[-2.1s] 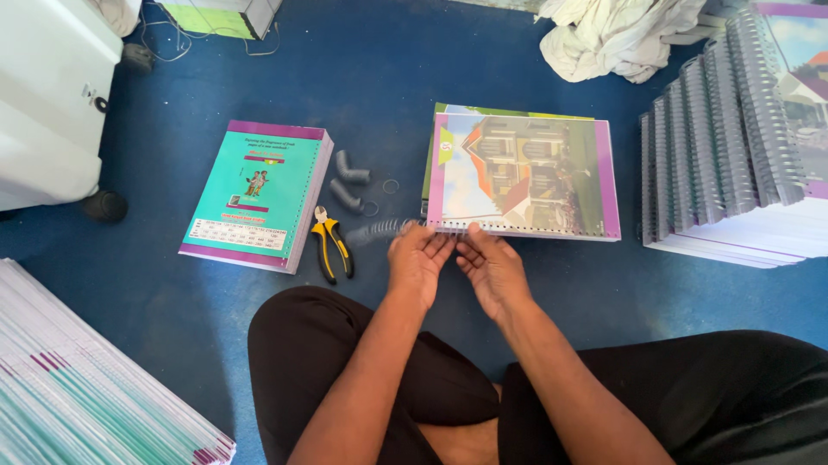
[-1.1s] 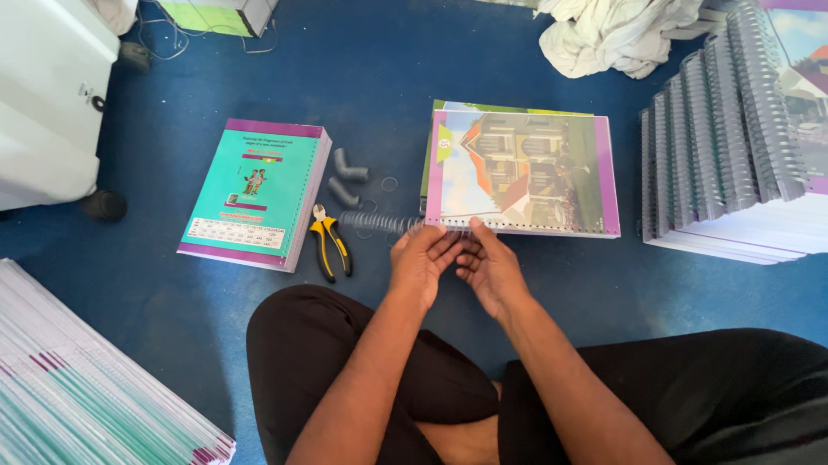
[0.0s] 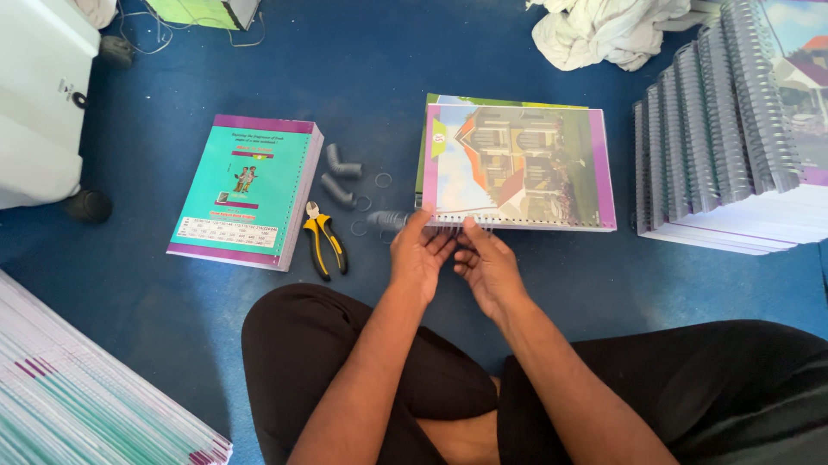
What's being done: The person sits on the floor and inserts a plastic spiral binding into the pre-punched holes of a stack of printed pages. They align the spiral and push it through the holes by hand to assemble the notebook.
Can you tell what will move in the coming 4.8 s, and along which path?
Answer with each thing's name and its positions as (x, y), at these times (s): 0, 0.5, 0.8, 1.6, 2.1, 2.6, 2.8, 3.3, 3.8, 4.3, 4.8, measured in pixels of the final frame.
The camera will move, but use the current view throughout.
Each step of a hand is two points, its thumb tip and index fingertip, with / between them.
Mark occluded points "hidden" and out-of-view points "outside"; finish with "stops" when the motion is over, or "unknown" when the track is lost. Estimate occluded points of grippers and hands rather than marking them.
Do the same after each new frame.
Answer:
left hand: (424, 209)/(434, 212) (432, 207)/(436, 223) (432, 210)/(441, 211) (433, 208)/(440, 213) (440, 213)/(444, 213) (437, 213)/(438, 216) (437, 213)/(439, 217) (435, 209)/(440, 215) (436, 208)/(438, 216) (421, 216)/(428, 210) (418, 223)/(416, 218)
right hand: (471, 223)/(465, 233) (472, 226)/(471, 224) (475, 220)/(468, 232) (496, 217)/(469, 227) (500, 215)/(474, 224) (496, 213)/(474, 226) (504, 215)/(475, 226) (499, 214)/(476, 227) (499, 214)/(477, 229) (491, 214)/(476, 216) (485, 216)/(482, 225)

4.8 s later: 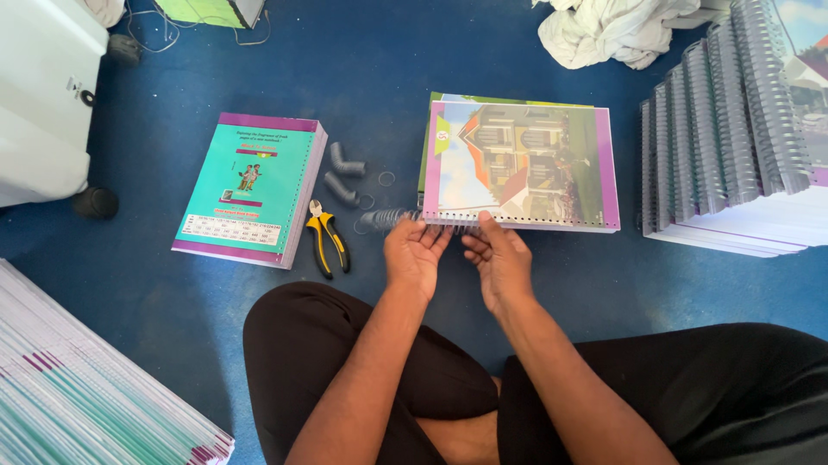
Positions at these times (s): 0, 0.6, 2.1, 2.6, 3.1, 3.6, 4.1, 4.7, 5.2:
left hand: (419, 222)/(417, 216) (420, 205)/(425, 221) (425, 203)/(426, 217) (429, 214)/(426, 218) (428, 211)/(437, 209) (432, 204)/(440, 223) (435, 209)/(437, 220) (430, 217)/(430, 209) (427, 201)/(427, 217)
right hand: (485, 215)/(483, 224) (473, 224)/(480, 210) (471, 222)/(468, 228) (483, 215)/(466, 227) (500, 209)/(476, 229) (498, 213)/(475, 220) (498, 209)/(474, 219) (493, 208)/(475, 227) (474, 224)/(476, 215)

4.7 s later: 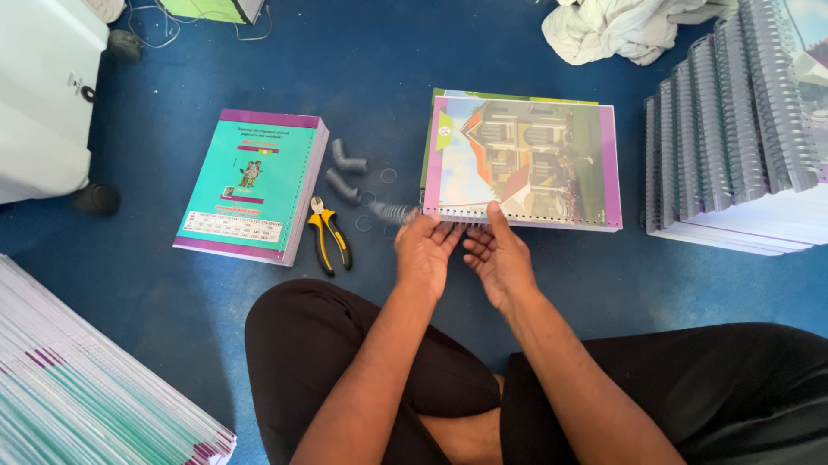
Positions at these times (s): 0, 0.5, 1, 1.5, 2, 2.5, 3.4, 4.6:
left hand: (432, 215)/(431, 206) (429, 198)/(428, 214) (434, 208)/(434, 209) (431, 201)/(441, 211) (436, 202)/(432, 219) (426, 208)/(435, 205) stops
right hand: (495, 206)/(477, 225) (476, 221)/(478, 213) (475, 216)/(471, 213) (474, 216)/(474, 216) (482, 212)/(468, 219) (486, 211)/(482, 221) (483, 214)/(476, 223) (497, 209)/(483, 227)

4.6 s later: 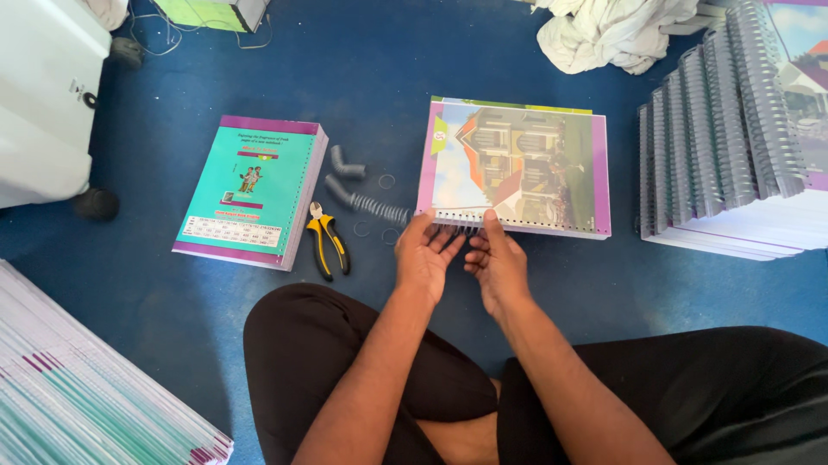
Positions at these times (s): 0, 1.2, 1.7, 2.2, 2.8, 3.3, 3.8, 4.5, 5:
right hand: (492, 214)/(478, 232) (480, 222)/(477, 222) (481, 220)/(471, 219) (478, 219)/(472, 229) (471, 227)/(477, 221) (474, 224)/(476, 220) (480, 218)/(476, 231) (485, 214)/(474, 234) (506, 213)/(478, 227)

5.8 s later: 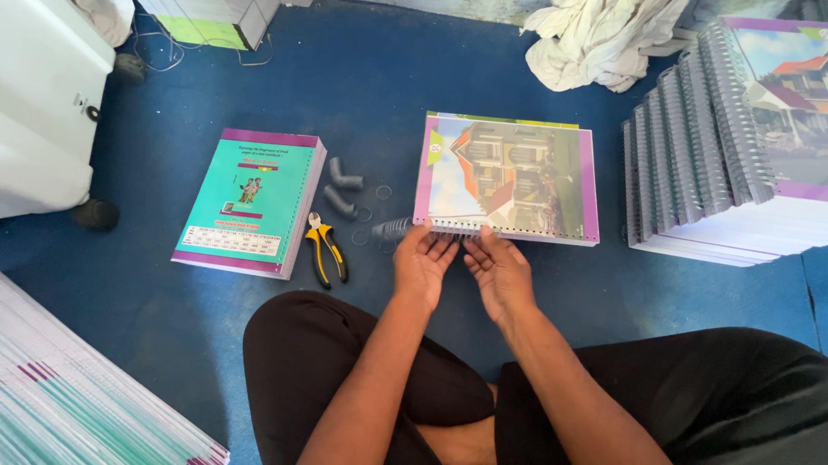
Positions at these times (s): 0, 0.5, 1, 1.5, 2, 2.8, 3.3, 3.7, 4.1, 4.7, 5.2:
left hand: (425, 224)/(432, 220) (435, 213)/(438, 229) (436, 227)/(437, 221) (430, 214)/(440, 220) (432, 217)/(433, 225) (440, 216)/(438, 229) (435, 224)/(435, 221) (434, 212)/(434, 226) (439, 213)/(447, 218) (456, 225)/(450, 221) (453, 226)/(448, 220)
right hand: (487, 229)/(487, 236) (477, 232)/(481, 217) (488, 217)/(478, 234) (477, 229)/(479, 223) (481, 227)/(472, 225) (485, 229)/(481, 224) (490, 219)/(482, 233) (510, 220)/(487, 225) (516, 221)/(489, 226) (512, 216)/(484, 232) (513, 225)/(496, 231)

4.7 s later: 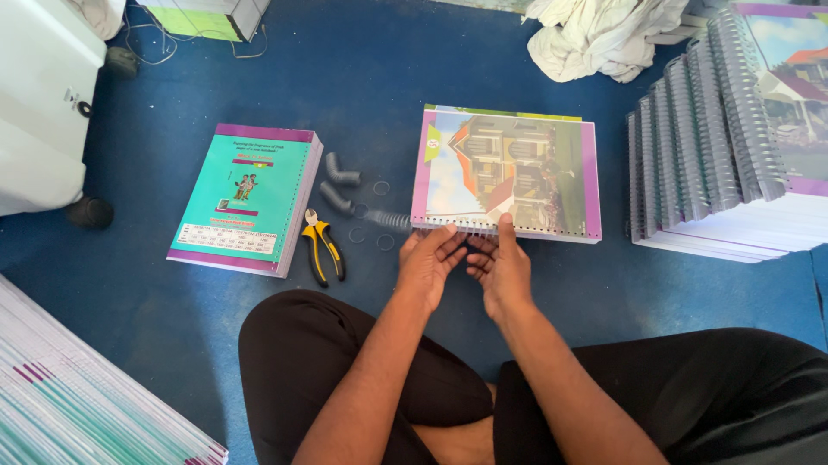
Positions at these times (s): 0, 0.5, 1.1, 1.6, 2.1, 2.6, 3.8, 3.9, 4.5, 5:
left hand: (451, 227)/(445, 222) (448, 228)/(443, 221) (446, 227)/(442, 220) (444, 223)/(446, 219) (473, 224)/(481, 228) (474, 225)/(481, 225) (428, 218)/(426, 228) (429, 215)/(428, 228) (436, 224)/(433, 226) (431, 220)/(433, 217)
right hand: (508, 217)/(479, 233) (508, 226)/(491, 232) (507, 224)/(492, 229) (506, 223)/(492, 229) (515, 220)/(501, 230) (505, 217)/(488, 239) (497, 223)/(487, 219) (493, 224)/(487, 219) (496, 220)/(482, 224) (482, 226)/(483, 230)

